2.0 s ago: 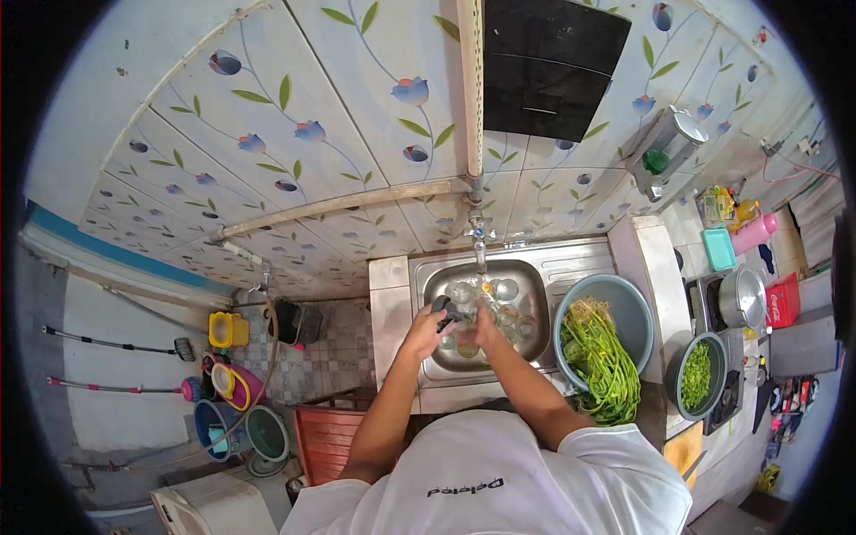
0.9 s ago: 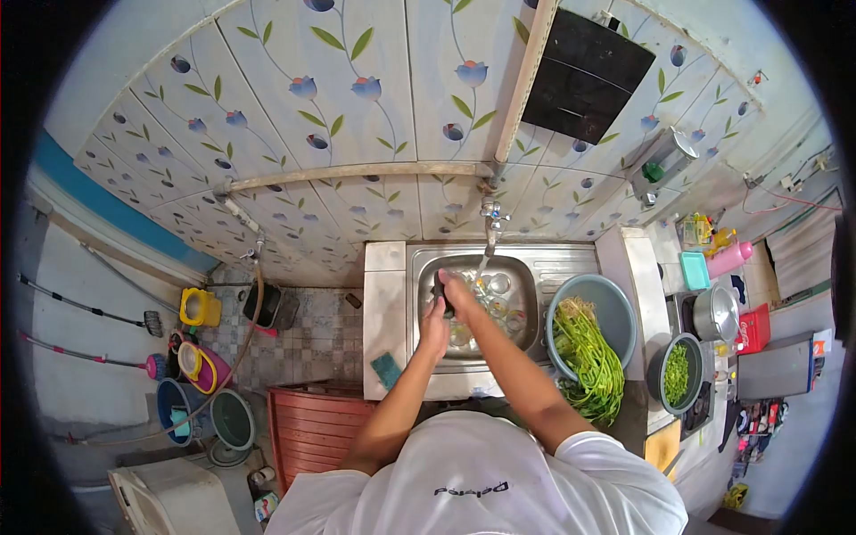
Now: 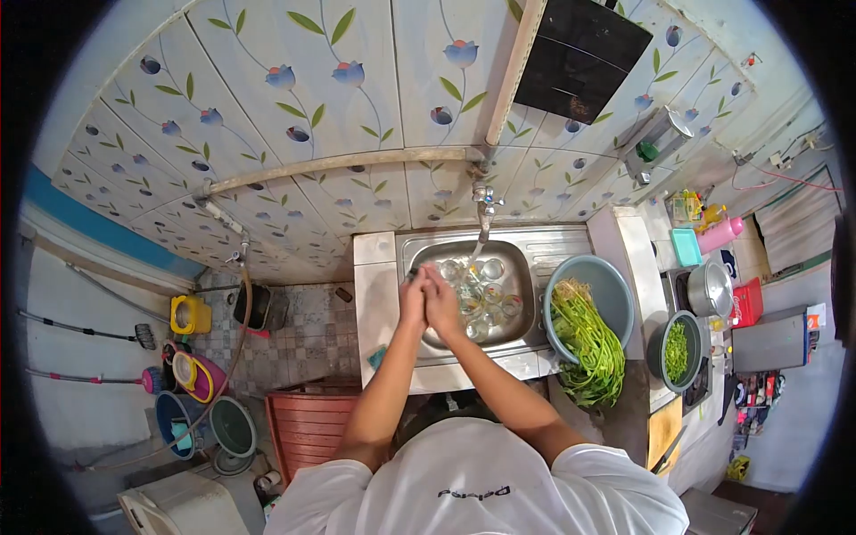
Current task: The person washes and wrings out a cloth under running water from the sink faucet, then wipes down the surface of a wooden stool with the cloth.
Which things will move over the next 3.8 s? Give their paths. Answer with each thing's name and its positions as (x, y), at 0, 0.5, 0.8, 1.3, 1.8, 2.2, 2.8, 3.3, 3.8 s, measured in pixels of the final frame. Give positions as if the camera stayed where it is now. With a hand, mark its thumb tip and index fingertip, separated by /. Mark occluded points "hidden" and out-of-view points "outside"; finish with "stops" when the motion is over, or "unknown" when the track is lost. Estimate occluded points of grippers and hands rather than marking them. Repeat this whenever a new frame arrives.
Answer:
dark gray cloth: (413, 277) (427, 271) (411, 261) (425, 278) (432, 286) (424, 270) (429, 276) (439, 287) (430, 268)
right hand: (430, 278)/(431, 268) (434, 260)/(435, 264) (425, 252)/(426, 265) (432, 233)/(437, 246) (435, 252)/(441, 258) (424, 275)/(429, 274) (431, 253)/(438, 265) (442, 245)/(444, 256) (444, 278)/(443, 268)

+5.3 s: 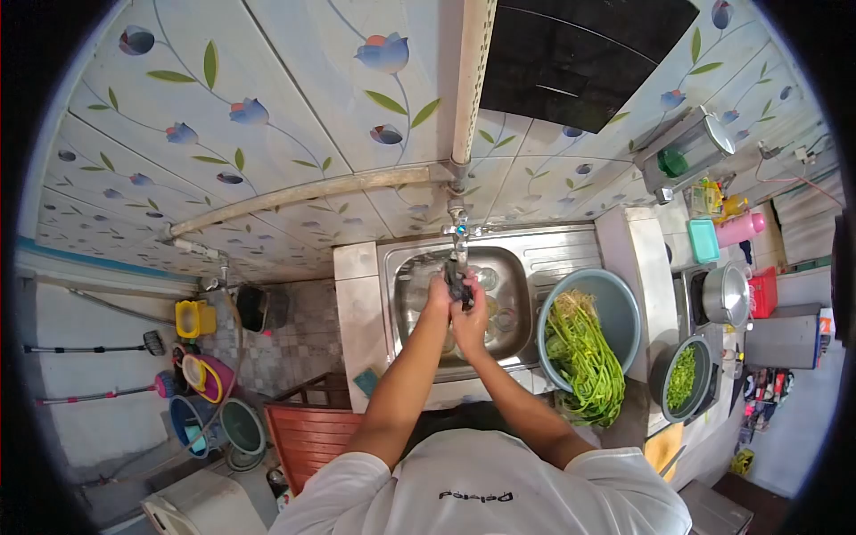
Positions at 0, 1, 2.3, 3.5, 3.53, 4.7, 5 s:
dark gray cloth: (457, 285) (464, 309) (412, 379) (470, 316) (471, 317) (485, 312) (494, 307)
left hand: (453, 267)/(461, 268) (464, 298)/(470, 302) (404, 356)/(397, 352) (460, 336)/(476, 340) (461, 329)/(478, 332) (491, 329)/(478, 326) (490, 325)/(488, 319)
right hand: (462, 297)/(469, 282) (463, 253)/(465, 220) (442, 335)/(410, 343) (462, 329)/(460, 315) (467, 332)/(465, 318) (477, 267)/(472, 282) (498, 276)/(493, 286)

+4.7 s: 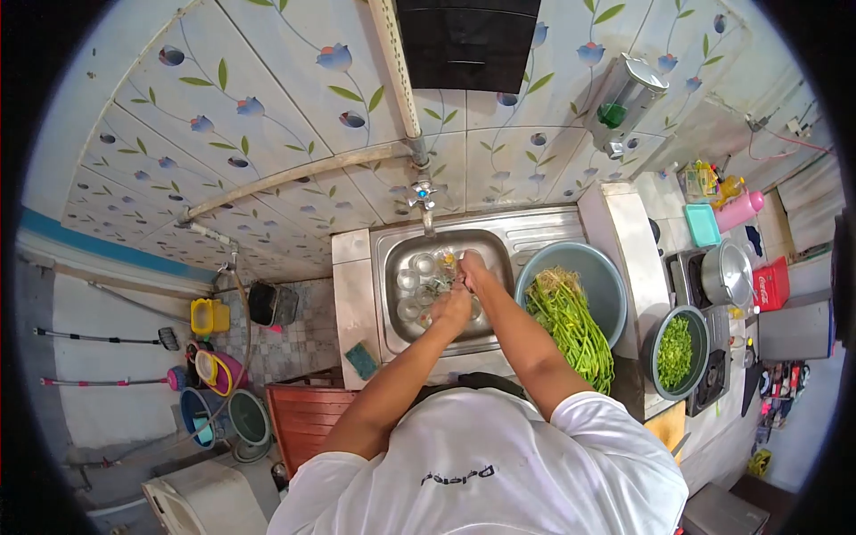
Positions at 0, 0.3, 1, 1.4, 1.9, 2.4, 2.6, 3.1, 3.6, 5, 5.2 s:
dark gray cloth: (464, 285) (469, 276) (475, 270) (460, 289) (464, 271) (465, 290) (466, 292) (460, 268) (460, 296) (388, 301) (383, 288)
left hand: (465, 296)/(454, 295) (463, 291)/(461, 286) (475, 270)/(474, 271) (467, 299)/(458, 296) (464, 280)/(473, 287) (475, 298)/(464, 300) (471, 302)/(460, 302) (451, 264)/(466, 274) (468, 309)/(461, 308) (390, 296)/(388, 273) (395, 290)/(396, 262)
right hand: (459, 247)/(454, 260) (474, 250)/(469, 259) (470, 228)/(461, 242) (455, 268)/(453, 274) (456, 243)/(455, 244) (452, 267)/(454, 276) (457, 269)/(456, 280) (473, 224)/(465, 234) (452, 263)/(455, 278) (439, 306)/(443, 280) (390, 312)/(388, 279)

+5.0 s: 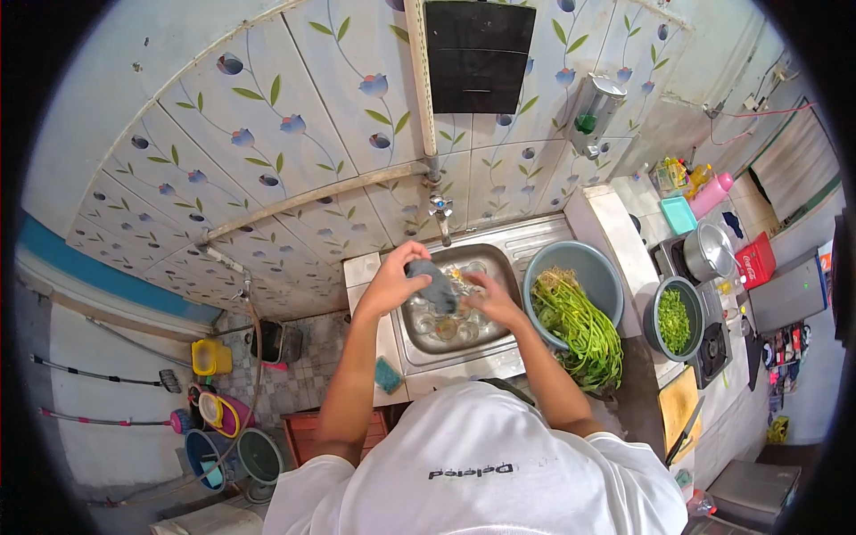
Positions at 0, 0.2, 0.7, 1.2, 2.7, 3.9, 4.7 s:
dark gray cloth: (431, 284) (428, 270) (431, 287) (438, 269) (415, 335) (466, 427) outside
left hand: (433, 278)/(429, 259) (442, 266)/(443, 242) (410, 236)/(401, 208) (403, 260)/(415, 246) (405, 322)/(407, 314) (456, 437)/(448, 426) outside
right hand: (465, 297)/(466, 274) (433, 294)/(426, 268) (436, 271)/(438, 244) (454, 258)/(450, 225) (438, 331)/(425, 310) (473, 411)/(466, 411) outside

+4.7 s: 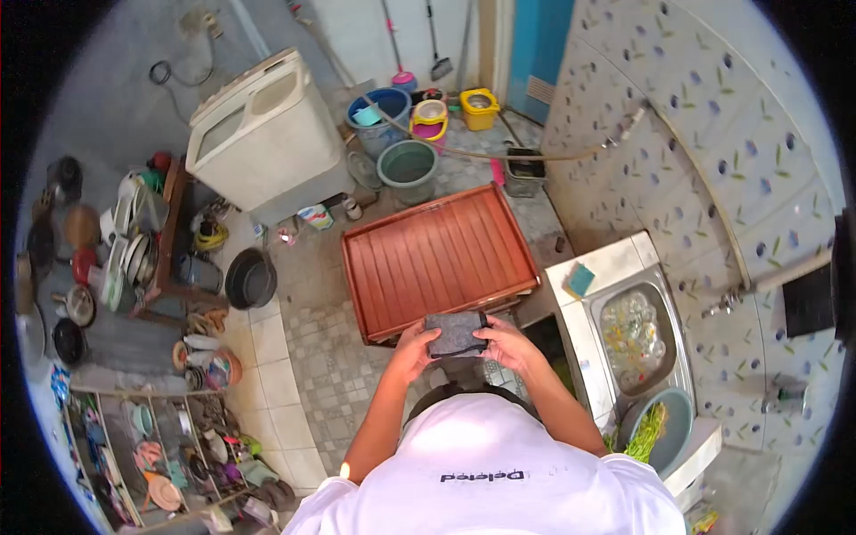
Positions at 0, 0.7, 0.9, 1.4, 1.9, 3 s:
dark gray cloth: (456, 333) (364, 318) (359, 307) (370, 281) (359, 262) (357, 238)
left hand: (438, 330)/(442, 322) (347, 309)/(364, 298) (348, 297)/(358, 288) (366, 278)/(362, 277) (349, 260)/(346, 252) (368, 238)/(354, 231)
right hand: (476, 332)/(470, 322) (376, 327)/(374, 317) (375, 319)/(373, 313) (383, 285)/(382, 283) (369, 271)/(369, 268) (450, 272)/(453, 270)

